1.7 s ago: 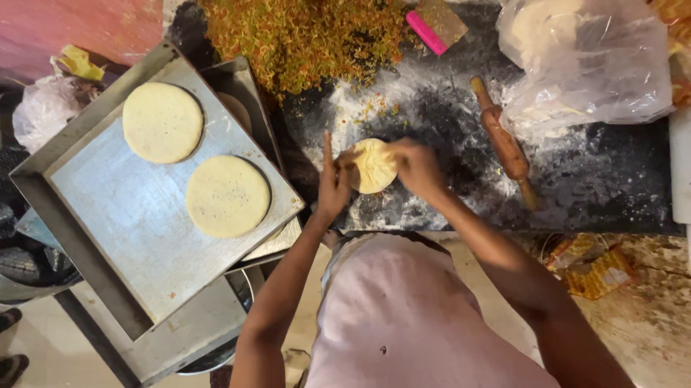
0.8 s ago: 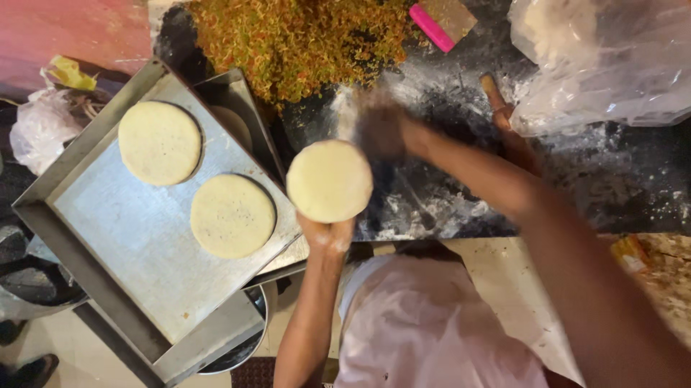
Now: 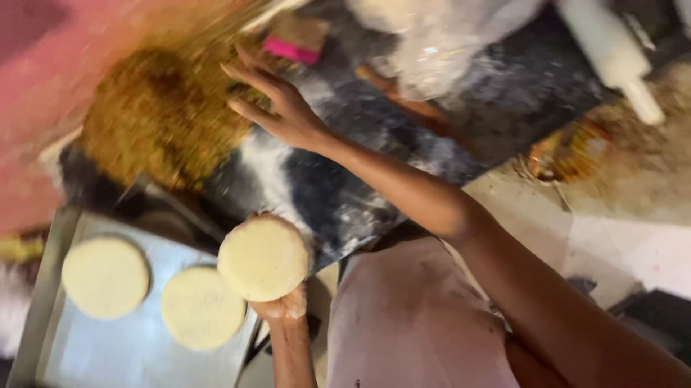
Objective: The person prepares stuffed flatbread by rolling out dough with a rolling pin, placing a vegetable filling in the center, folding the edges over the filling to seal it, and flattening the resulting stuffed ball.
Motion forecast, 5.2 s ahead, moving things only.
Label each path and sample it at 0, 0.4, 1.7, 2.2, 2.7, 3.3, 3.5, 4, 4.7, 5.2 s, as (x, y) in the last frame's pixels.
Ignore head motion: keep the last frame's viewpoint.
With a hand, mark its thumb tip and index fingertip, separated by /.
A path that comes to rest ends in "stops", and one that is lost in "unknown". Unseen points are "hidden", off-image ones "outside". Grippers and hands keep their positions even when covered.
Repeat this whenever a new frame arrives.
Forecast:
stuffed dough round: (262, 259) (307, 209) (222, 270) (269, 250) (311, 203) (316, 196) (305, 195) (297, 183) (312, 183) (306, 191)
left hand: (238, 269)/(249, 239) (279, 211)/(289, 183) (197, 282)/(209, 250) (249, 253)/(256, 232) (256, 218)/(266, 197) (285, 237)/(297, 214) (237, 233)/(255, 205) (273, 228)/(277, 207) (274, 244)/(289, 215) (244, 217)/(268, 194)
right hand: (244, 107)/(234, 70) (459, 60)/(457, 63) (543, 124)/(548, 110) (328, 197)/(315, 185) (323, 178)/(302, 145) (323, 175)/(316, 162) (313, 164)/(306, 130) (290, 173)/(279, 152) (275, 195)/(261, 161) (296, 153)/(294, 110)

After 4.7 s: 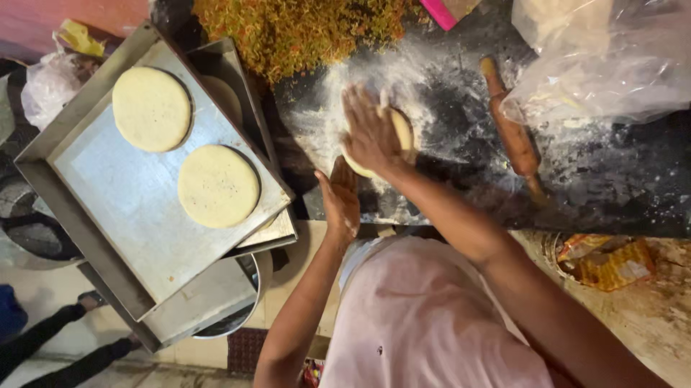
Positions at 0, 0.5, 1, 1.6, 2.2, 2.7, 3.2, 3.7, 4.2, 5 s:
left hand: (315, 175)/(338, 158) (301, 135)/(330, 127) (298, 161)/(328, 152) (312, 152)/(334, 140) (318, 171)/(334, 156) (306, 150)/(329, 136) (333, 171)/(336, 153) (369, 194)/(360, 162) (384, 189)/(368, 156) (388, 196)/(376, 162)
right hand: (340, 132)/(346, 93) (386, 105)/(411, 63) (344, 115)/(363, 76) (364, 95)/(395, 51) (373, 111)/(376, 88) (348, 139)/(359, 96) (344, 96)/(367, 54) (332, 126)/(335, 88) (337, 89)/(346, 47) (319, 85)/(329, 44)

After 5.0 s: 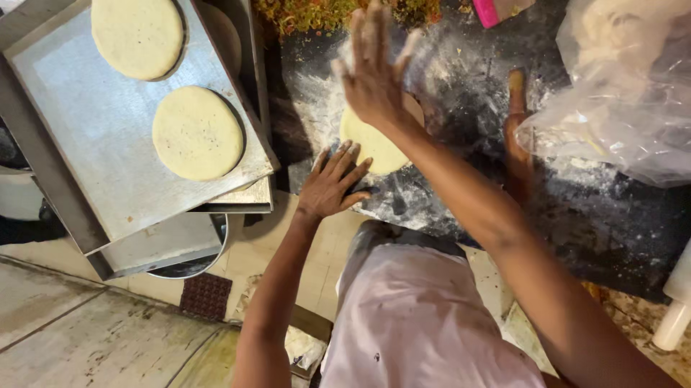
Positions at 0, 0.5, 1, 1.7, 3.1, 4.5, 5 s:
stuffed dough round: (381, 133) (387, 139) (389, 139) (386, 137) (383, 131) (124, 195) (106, 191)
left hand: (370, 198)/(370, 159) (372, 201)/(372, 165) (371, 204)/(372, 170) (369, 203)/(369, 171) (325, 218)/(312, 205) (72, 218)/(84, 201) (78, 241)/(57, 230)
right hand: (336, 57)/(360, 14) (370, 112)/(393, 70) (342, 90)/(358, 49) (342, 93)/(349, 53) (383, 113)/(397, 84) (107, 195)/(101, 169) (97, 178)/(62, 145)

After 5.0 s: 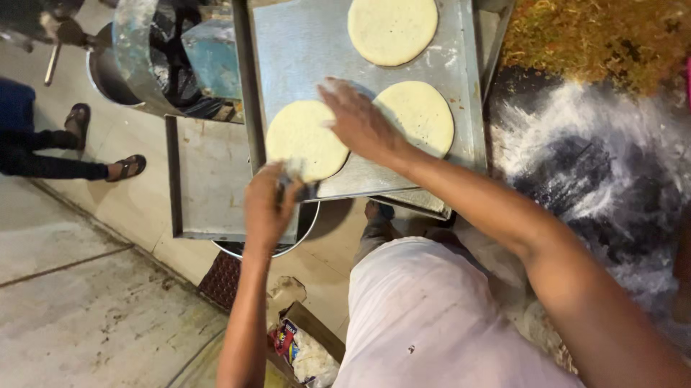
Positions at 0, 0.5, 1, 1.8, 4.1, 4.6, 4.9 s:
stuffed dough round: (308, 141) (323, 147) (324, 118) stops
plain dough piece: hidden hidden hidden hidden hidden outside (636, 195)
wooden rolling pin: outside outside outside outside outside (552, 152) (543, 146)
metal baking tray with dough rounds: (356, 84) (356, 84) (361, 74) (364, 47) stops
left hand: (300, 180)/(283, 162) (351, 210)/(336, 174) (264, 177)/(272, 184) (586, 209)/(612, 187) outside (551, 192)/(535, 166) (534, 182)/(515, 153)
right hand: (323, 127)/(320, 86) (344, 174)/(328, 152) (477, 132)/(487, 98) (662, 248)/outside outside (668, 236)/outside (622, 182)/(653, 177)

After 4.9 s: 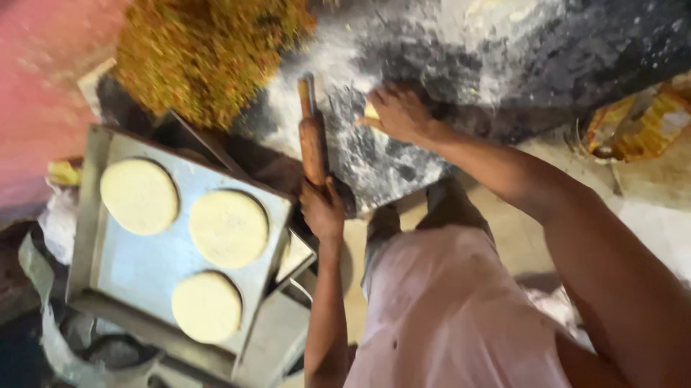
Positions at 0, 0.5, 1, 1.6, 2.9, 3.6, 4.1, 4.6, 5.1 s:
plain dough piece: (377, 112) (350, 102) (344, 95) (367, 119) (372, 141) (359, 120) (361, 106) (361, 106) (349, 135)
wooden rolling pin: (312, 149) (311, 151) (307, 150) (314, 151) (382, 176) (313, 168) (367, 99) (375, 143) (387, 177)
left hand: (330, 179)/(301, 178) (323, 181)/(307, 184) (323, 179)/(301, 183) (329, 179)/(297, 172) (371, 200)/(349, 186) (328, 187)/(306, 198) (348, 99)/(313, 82) (367, 165)/(340, 144) (374, 203)/(355, 183)
right hand: (359, 119)/(370, 89) (364, 106)/(361, 94) (359, 96)/(335, 80) (363, 160)/(346, 110) (401, 117)/(397, 89) (370, 142)/(364, 102) (384, 43)/(381, 39) (403, 107)/(401, 91) (347, 121)/(343, 105)

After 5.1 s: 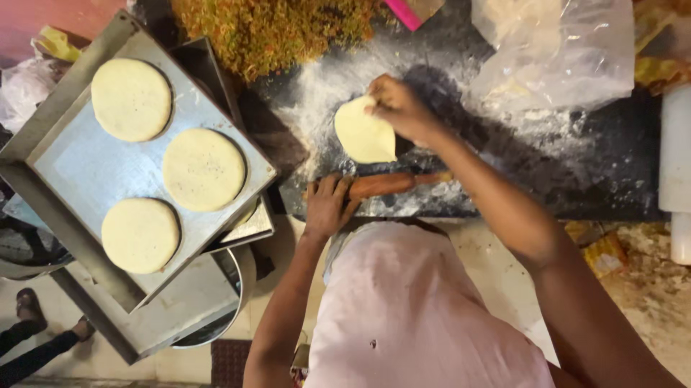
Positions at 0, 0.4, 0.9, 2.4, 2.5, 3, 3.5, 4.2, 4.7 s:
plain dough piece: (365, 130) (358, 99) (358, 99) (358, 99) (358, 99) (358, 99) (358, 99) (338, 128) (356, 111)
wooden rolling pin: (380, 184) (379, 134) (367, 88) (355, 75) (354, 73) (353, 144) (343, 69) (349, 187) (357, 152)
left hand: (359, 201)/(351, 176) (359, 156)/(343, 138) (339, 68)/(313, 56) (321, 50)/(303, 40) (319, 41)/(299, 28) (343, 159)/(315, 138) (310, 54)/(293, 47) (327, 198)/(318, 173) (338, 166)/(322, 143)
right hand: (369, 117)/(372, 102) (414, 105)/(414, 101) (408, 50)/(407, 45) unknown

